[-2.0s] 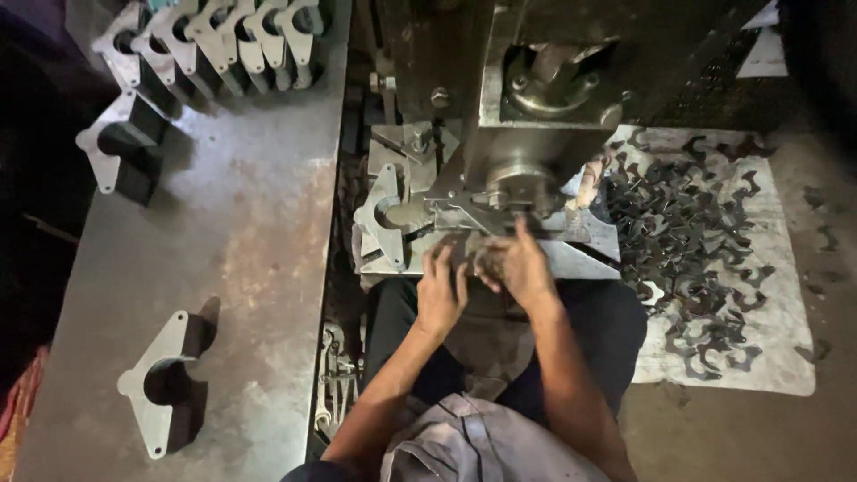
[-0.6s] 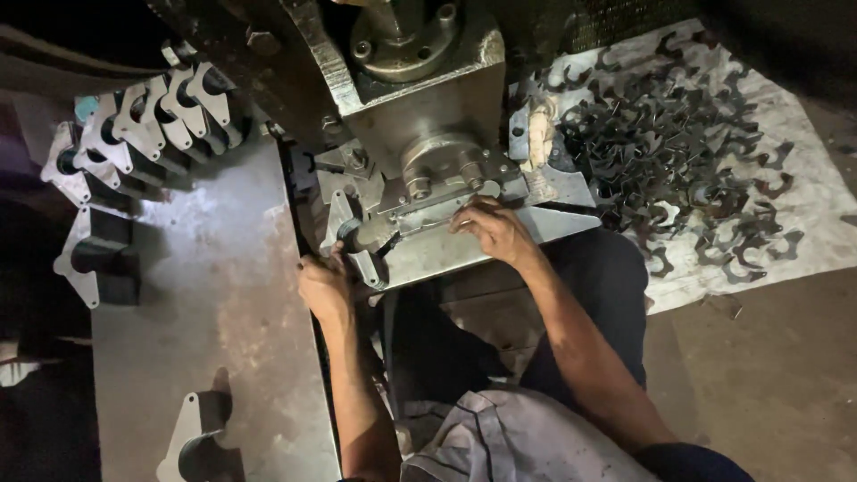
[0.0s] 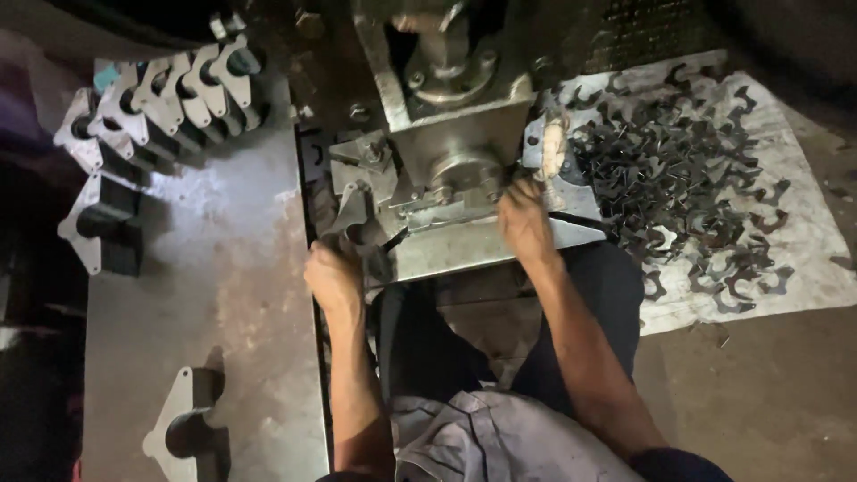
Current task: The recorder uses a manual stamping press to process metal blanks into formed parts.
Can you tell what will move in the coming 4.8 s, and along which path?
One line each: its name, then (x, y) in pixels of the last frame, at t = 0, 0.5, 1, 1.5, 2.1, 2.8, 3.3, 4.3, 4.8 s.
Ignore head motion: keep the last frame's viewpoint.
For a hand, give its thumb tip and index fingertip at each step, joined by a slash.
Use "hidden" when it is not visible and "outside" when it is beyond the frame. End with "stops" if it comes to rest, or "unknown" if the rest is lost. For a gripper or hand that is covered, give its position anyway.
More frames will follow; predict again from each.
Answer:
flat notched metal blank: (509, 191) (520, 221) hidden hidden hidden hidden hidden hidden hidden
flat notched metal blank: (345, 230) (348, 231) (346, 221) (431, 238) (435, 214) (451, 213) (463, 220) (478, 206) (505, 190)
flat notched metal blank: hidden hidden hidden (349, 239) (349, 239) (349, 239) (349, 239) (343, 233) (413, 251)
left hand: (341, 243)/(329, 253) (327, 229)/(333, 240) (331, 226)/(323, 237) (427, 244)/(417, 254) (405, 285)/(393, 272) (447, 242)/(435, 217) (453, 219)/(458, 212) (347, 232)/(326, 252) (406, 253)/(400, 265)
right hand: (499, 202)/(500, 194) (537, 195)/(514, 208) (461, 262)/(455, 264) (454, 260)/(452, 274) (451, 230)/(448, 247) (506, 208)/(476, 225) (477, 243)/(472, 245) (478, 225)/(468, 213) (507, 191)/(506, 196)

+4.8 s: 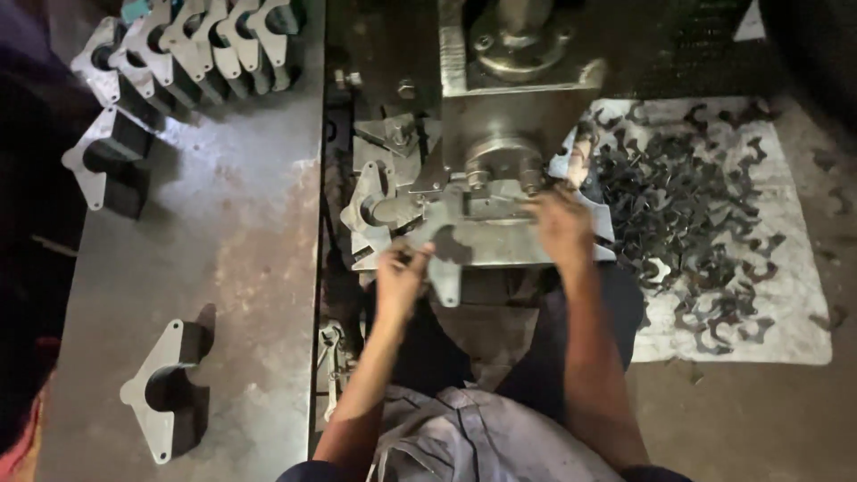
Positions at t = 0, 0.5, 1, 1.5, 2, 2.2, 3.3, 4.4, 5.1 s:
flat notched metal blank: (435, 244) (458, 215) (458, 212) (468, 213) (473, 222) (509, 206) (549, 197) hidden hidden
flat notched metal blank: (360, 214) (360, 214) (360, 214) (360, 214) (360, 214) (360, 214) (362, 214) (463, 215) (479, 212)
left hand: (429, 245)/(421, 255) (453, 209)/(447, 229) (452, 258)/(448, 258) (456, 252)/(441, 226) (471, 217)/(477, 215) (483, 239)/(485, 226) (358, 216)/(342, 231) (458, 209)/(452, 227) (466, 247)/(451, 219)
right hand: (538, 201)/(536, 206) (476, 243)/(466, 248) (471, 234)/(466, 247) (509, 225)/(466, 254) (511, 251)/(502, 244) (495, 236)/(492, 232) (510, 213)/(543, 179) (482, 235)/(475, 246) (535, 209)/(487, 237)

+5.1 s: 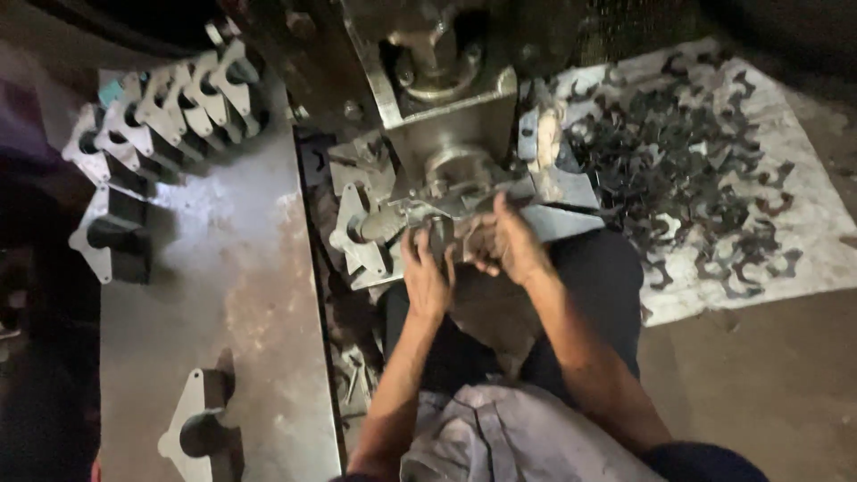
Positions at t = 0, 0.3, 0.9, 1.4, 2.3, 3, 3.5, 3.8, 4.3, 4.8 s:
flat notched metal blank: (453, 210) (462, 208) (492, 197) (497, 192) hidden hidden hidden hidden hidden hidden
flat notched metal blank: (348, 237) (348, 237) (348, 237) (355, 229) (435, 229) (440, 215) (456, 216) (471, 210) (479, 194) (489, 194)
left hand: (448, 246)/(425, 223) (430, 209)/(436, 202) (445, 246)/(447, 237) (350, 235)/(329, 245) (432, 232)/(430, 249) (432, 211)/(431, 231) (449, 257)/(431, 241) (453, 230)/(445, 208) (452, 233)/(462, 219) (397, 247)/(401, 247)
right hand: (503, 198)/(463, 234) (506, 202)/(487, 200) (485, 224)/(476, 218) (479, 225)/(475, 217) (598, 174)/(577, 175) (460, 233)/(457, 246) (477, 213)/(466, 238) (494, 216)/(488, 220) (473, 235)/(466, 233) (477, 220)/(468, 218)

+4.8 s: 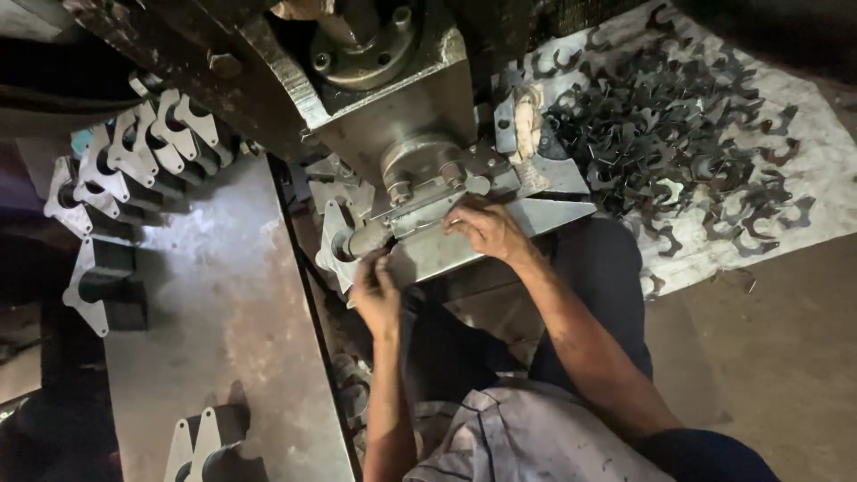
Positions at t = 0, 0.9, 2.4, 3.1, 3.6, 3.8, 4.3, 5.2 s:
flat notched metal blank: (466, 195) (486, 189) hidden hidden hidden hidden hidden hidden
flat notched metal blank: (335, 252) (333, 244) (421, 219) (453, 199) (462, 196) (465, 193) (470, 170) hidden
flat notched metal blank: hidden hidden (333, 260) (333, 260) (333, 249) (332, 255) (343, 265) (427, 232)
left hand: (386, 261)/(390, 259) (314, 255)/(320, 264) (413, 263)/(394, 248) (442, 240)/(449, 235) (343, 262)/(338, 261) (329, 264)/(315, 276) (326, 264)/(321, 270) (420, 224)/(419, 245)
right hand: (458, 223)/(449, 222) (490, 185)/(487, 175) (473, 207)/(445, 243) (452, 234)/(446, 232) (452, 231)/(448, 227) (450, 231)/(446, 229) (476, 192)/(465, 171) (439, 248)/(448, 264)

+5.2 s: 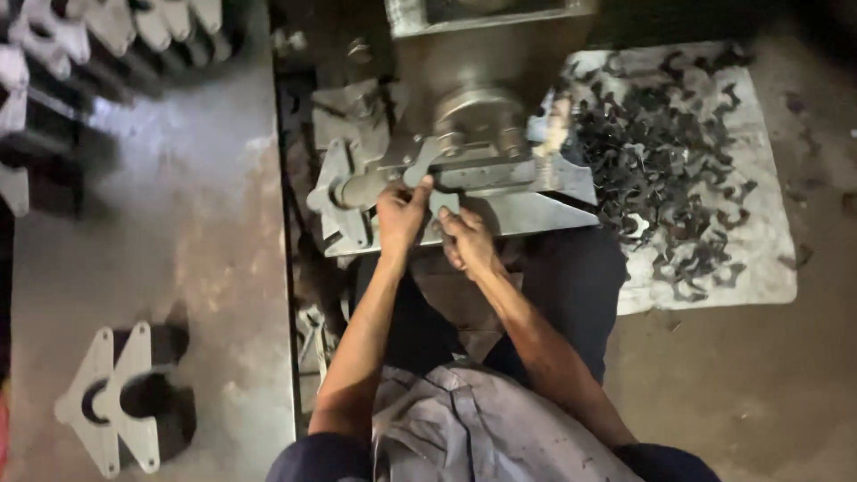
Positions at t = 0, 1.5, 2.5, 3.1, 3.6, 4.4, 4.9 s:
flat notched metal blank: (426, 190) (453, 185) (493, 158) (512, 149) hidden hidden hidden
flat notched metal blank: (328, 198) (328, 198) (339, 161) (336, 180) (429, 177) (429, 167) (464, 164)
left hand: (426, 179)/(419, 201) (433, 175)/(435, 172) (311, 185)/(305, 183) (320, 177)/(305, 188) (418, 170)/(416, 191) (431, 233)/(426, 237) (441, 184)/(443, 164)
right hand: (441, 209)/(445, 228) (500, 176)/(479, 166) (479, 175)/(473, 172) (508, 160)/(506, 141) (467, 191)/(453, 204) (450, 180)/(442, 189) (490, 170)/(475, 173)

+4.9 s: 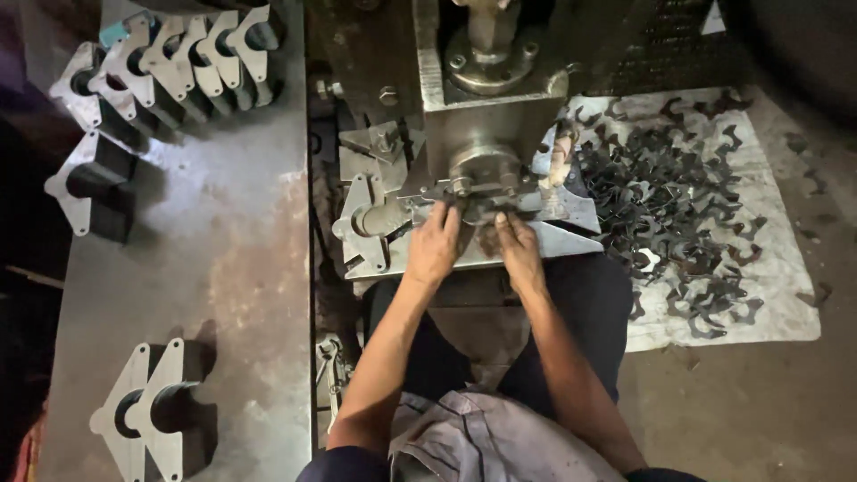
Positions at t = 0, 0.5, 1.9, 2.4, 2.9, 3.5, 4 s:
flat notched metal blank: (475, 210) (484, 207) (527, 195) hidden hidden hidden hidden
flat notched metal blank: (352, 226) (352, 226) (398, 235) (442, 206) (437, 210) (463, 208) (454, 219)
left hand: (455, 228)/(456, 210) (443, 215)/(448, 213) (391, 242)/(381, 253) (433, 197)/(427, 216) (434, 236)/(432, 240) (444, 235)/(446, 204) (445, 215)/(450, 205)
right hand: (501, 215)/(487, 218) (480, 234)/(473, 232) (519, 200)/(515, 186) (470, 225)/(458, 232) (455, 227)/(450, 235) (486, 222)/(473, 231) (490, 260)/(487, 259)

